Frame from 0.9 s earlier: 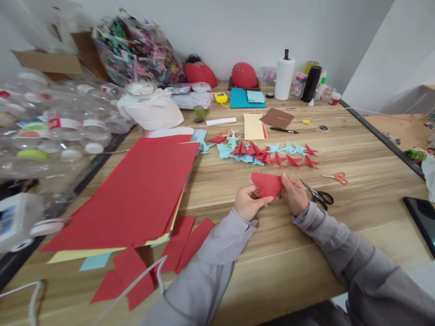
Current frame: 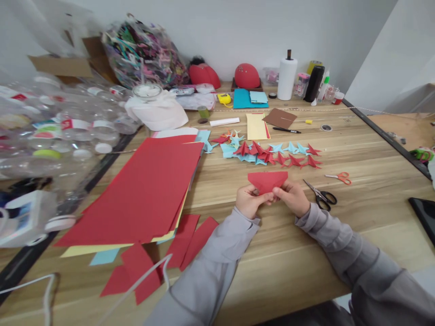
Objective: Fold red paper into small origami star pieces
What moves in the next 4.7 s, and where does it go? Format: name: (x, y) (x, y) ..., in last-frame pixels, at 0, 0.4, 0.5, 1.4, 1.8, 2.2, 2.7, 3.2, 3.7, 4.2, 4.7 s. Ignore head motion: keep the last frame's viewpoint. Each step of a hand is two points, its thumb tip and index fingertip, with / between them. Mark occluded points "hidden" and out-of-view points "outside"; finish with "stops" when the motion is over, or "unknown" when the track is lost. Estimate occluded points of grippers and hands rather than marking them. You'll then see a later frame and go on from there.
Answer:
left hand: (277, 194)/(270, 192) (272, 186)/(268, 194) (268, 182)/(267, 194) (270, 185)/(266, 194) (273, 188)/(267, 193) (277, 192)/(270, 190) (283, 197)/(275, 196) (279, 191)/(271, 190) (279, 194)/(273, 191) (272, 187)/(269, 184) (268, 184)/(267, 186)
right hand: (274, 187)/(275, 195) (268, 195)/(272, 197) (266, 196)/(273, 198) (266, 197)/(271, 199) (266, 198)/(272, 200) (274, 184)/(274, 185) (281, 176)/(281, 193) (273, 185)/(278, 190) (274, 183)/(278, 195) (272, 187)/(274, 186) (277, 181)/(278, 191)

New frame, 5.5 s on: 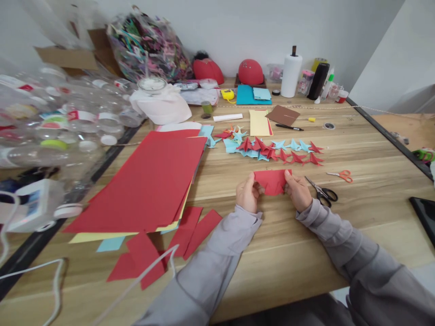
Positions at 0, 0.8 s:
left hand: (255, 173)/(260, 178) (266, 179)/(264, 178)

